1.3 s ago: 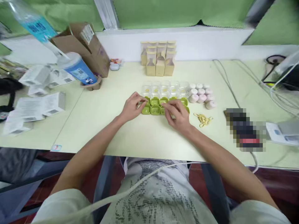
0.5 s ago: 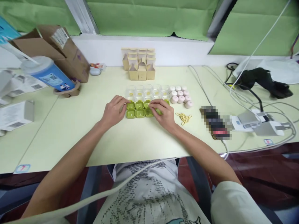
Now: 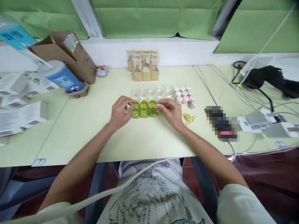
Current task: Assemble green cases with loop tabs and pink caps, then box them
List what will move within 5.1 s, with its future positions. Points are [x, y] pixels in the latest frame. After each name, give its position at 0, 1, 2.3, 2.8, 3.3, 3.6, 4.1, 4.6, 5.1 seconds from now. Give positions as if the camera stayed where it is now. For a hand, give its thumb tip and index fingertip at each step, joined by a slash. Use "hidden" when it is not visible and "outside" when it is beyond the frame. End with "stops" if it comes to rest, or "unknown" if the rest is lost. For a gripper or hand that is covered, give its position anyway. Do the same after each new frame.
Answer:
green plastic case: [135, 105] [135, 105] [135, 105] [135, 105] [135, 105] [135, 105] [135, 105] [135, 105] [132, 117]
green plastic case: [135, 114] [135, 114] [135, 114] [135, 114] [135, 114] [135, 114] [135, 114] [133, 120] [131, 127]
green plastic case: [144, 105] [144, 105] [144, 105] [143, 105] [143, 108] [141, 116] stops
green plastic case: [144, 113] [144, 113] [144, 113] [144, 113] [142, 116] [141, 126] stops
green plastic case: [152, 104] [152, 104] [152, 104] [152, 104] [152, 104] [152, 104] [152, 105] [155, 113] [154, 118]
green plastic case: [153, 112] [153, 112] [153, 112] [153, 112] [153, 112] [150, 118] [151, 118] [153, 123] [154, 127]
green plastic case: [159, 102] [159, 102] [159, 102] [159, 102] [159, 106] [159, 115] [162, 112] stops
green plastic case: [161, 112] [161, 112] [161, 112] [161, 112] [161, 114] [162, 123] [164, 120] stops
green plastic case: [168, 102] [168, 102] [168, 102] [169, 104] [170, 107] [170, 109] [172, 113] stops
green plastic case: hidden hidden hidden [170, 111] [172, 115] [173, 119] [174, 124] [176, 123] [174, 122]
yellow loop tab: [157, 107] [147, 111] [149, 110] hidden hidden hidden hidden hidden hidden
left hand: [136, 106]/[138, 104] [147, 114]/[145, 113] [144, 110]/[144, 109] [139, 108]/[139, 107] [140, 110]/[141, 115] [138, 119]/[138, 123] [148, 109]/[152, 108] [153, 119]/[156, 116] [134, 120]/[136, 115]
right hand: [155, 104]/[155, 105] [148, 112]/[150, 110] [153, 108]/[152, 108] [168, 107]/[166, 106] [165, 109]/[160, 110] [164, 117]/[164, 120] [166, 113]/[169, 112] [183, 115]/[179, 114] [171, 119]/[166, 116]

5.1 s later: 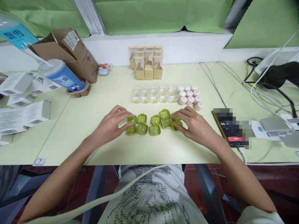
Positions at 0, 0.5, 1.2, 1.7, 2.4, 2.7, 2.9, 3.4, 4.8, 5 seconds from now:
green plastic case: [132, 119] [133, 121] [133, 123] [134, 124] stops
green plastic case: [131, 130] [132, 131] [131, 134] [132, 136] [132, 136] [132, 136] [132, 136] [132, 136] [134, 135] [134, 135]
green plastic case: [142, 119] [142, 119] [142, 124] stops
green plastic case: [143, 129] [142, 129] [141, 135] stops
green plastic case: [165, 114] [165, 114] [165, 114] [165, 114] [165, 123] stops
green plastic case: [167, 123] hidden hidden hidden [166, 133] stops
green plastic case: [177, 126] [178, 126] [178, 126] [178, 126] [178, 126] [178, 126] [178, 126] [177, 126] [178, 133] [178, 133]
left hand: [134, 123]/[137, 117] [132, 125]/[136, 122] [134, 129]/[141, 126] [135, 129]/[140, 126] [134, 130]/[139, 127] [134, 134]/[137, 125] [135, 147]/[125, 121] [146, 144]/[127, 118] [138, 139]/[130, 122] [140, 141]/[131, 121]
right hand: [174, 122]/[169, 119] [156, 123]/[152, 124] [152, 128]/[145, 126] [154, 128]/[150, 129] [168, 127]/[162, 126] [164, 133]/[162, 126] [162, 145]/[165, 123] [180, 123]/[172, 121] [175, 138]/[177, 123] [174, 139]/[176, 122]

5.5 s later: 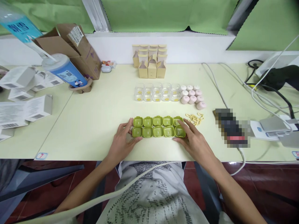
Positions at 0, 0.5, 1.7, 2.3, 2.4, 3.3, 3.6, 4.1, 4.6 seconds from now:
green plastic case: [138, 122] [138, 122] [149, 91] [156, 98] [156, 96] [155, 87] [156, 87] [157, 75] [156, 78]
left hand: [141, 136]/[132, 118] [133, 123]/[139, 121] [155, 99]/[160, 75] [163, 108]/[165, 81] [162, 106]/[165, 79] [164, 100]/[165, 68] [165, 100]/[162, 65] [163, 86]/[157, 59] [160, 91]/[154, 68]
right hand: [176, 137]/[179, 122] [189, 115]/[188, 117] [148, 93]/[152, 102] [153, 100]/[161, 107] [154, 95]/[160, 104] [158, 88]/[157, 102] [156, 87]/[153, 97] [153, 75]/[152, 75] [150, 75]/[149, 76]

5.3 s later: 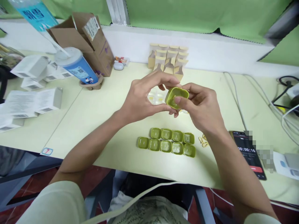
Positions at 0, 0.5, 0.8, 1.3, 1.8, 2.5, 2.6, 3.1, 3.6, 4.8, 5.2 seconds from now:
green plastic case: [177, 98] [179, 97] [176, 90] [176, 87] [168, 96] [168, 101] [160, 110] [143, 114] [147, 113] [148, 113] [151, 113]
yellow loop tab: hidden hidden [171, 92] [176, 89] [173, 97] [176, 100] [163, 111] [146, 113] hidden [148, 108] [150, 107]
left hand: [180, 113]/[180, 90] [181, 106]/[186, 89] [173, 105]/[178, 79] [172, 104]/[174, 72] [174, 110]/[176, 90] [169, 112]/[173, 96] [159, 117]/[162, 104] [145, 117]/[146, 105] [147, 116]/[149, 107] [149, 116]/[146, 112] [148, 115]/[149, 111]
right hand: [169, 99]/[172, 96] [172, 96]/[174, 97] [179, 94]/[176, 94] [177, 90]/[180, 96] [171, 98]/[178, 97] [176, 99]/[183, 101] [183, 93]/[190, 98] [189, 90]/[196, 97] [188, 90]/[192, 97] [202, 104]/[201, 106] [202, 137]/[198, 134]

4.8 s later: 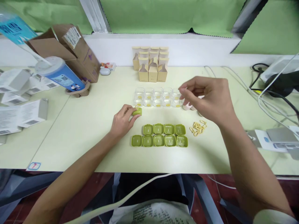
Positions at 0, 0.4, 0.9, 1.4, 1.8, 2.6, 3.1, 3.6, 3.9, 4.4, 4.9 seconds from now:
green plastic case: [137, 141] [137, 141] [137, 141] [135, 134] [156, 116] [156, 125] [153, 120] [160, 129] [159, 126] [159, 130] [139, 118]
yellow loop tab: hidden hidden [192, 116] [171, 108] [168, 116] [160, 118] [156, 119] [155, 122] [155, 124] [154, 127] [143, 119]
left hand: [139, 114]/[136, 111] [138, 113]/[139, 109] [138, 116]/[139, 112] [135, 139]/[139, 130] [159, 123]/[161, 111] [158, 134]/[162, 116] [157, 130]/[160, 112] [161, 136]/[164, 121] [159, 136]/[162, 120] [157, 127]/[156, 127] [135, 114]/[141, 117]
right hand: [181, 92]/[181, 94] [192, 127]/[188, 125] [193, 118]/[191, 113] [171, 111]/[169, 110] [169, 118]/[165, 118] [161, 126]/[157, 127] [163, 126]/[158, 120] [156, 131]/[158, 121] [160, 125]/[161, 121] [161, 126]/[157, 124] [173, 116]/[170, 114]

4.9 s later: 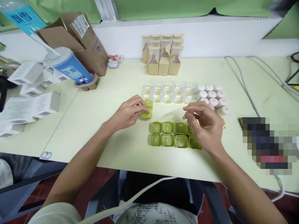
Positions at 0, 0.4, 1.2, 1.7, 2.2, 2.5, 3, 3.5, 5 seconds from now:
green plastic case: [156, 128] [156, 128] [156, 128] [156, 126] [162, 124] [165, 123] [166, 123] [168, 122] [172, 126]
yellow loop tab: [151, 116] [143, 110] [145, 109] stops
yellow loop tab: hidden hidden hidden [207, 109] [171, 120] [170, 120] hidden hidden hidden
left hand: [142, 110]/[148, 113] [149, 119]/[150, 109] [148, 124]/[158, 125] [152, 125]/[152, 127] [160, 129]/[164, 121] [166, 133]/[169, 116] [166, 134]/[168, 115] [167, 132]/[169, 114] [164, 126]/[171, 120]
right hand: [186, 113]/[182, 110] [185, 113]/[182, 113] [214, 121]/[211, 120] [207, 111]/[206, 112] [175, 124]/[173, 124] [171, 124]/[166, 127] [170, 126]/[165, 130] [171, 125]/[165, 127] [167, 127]/[168, 119]

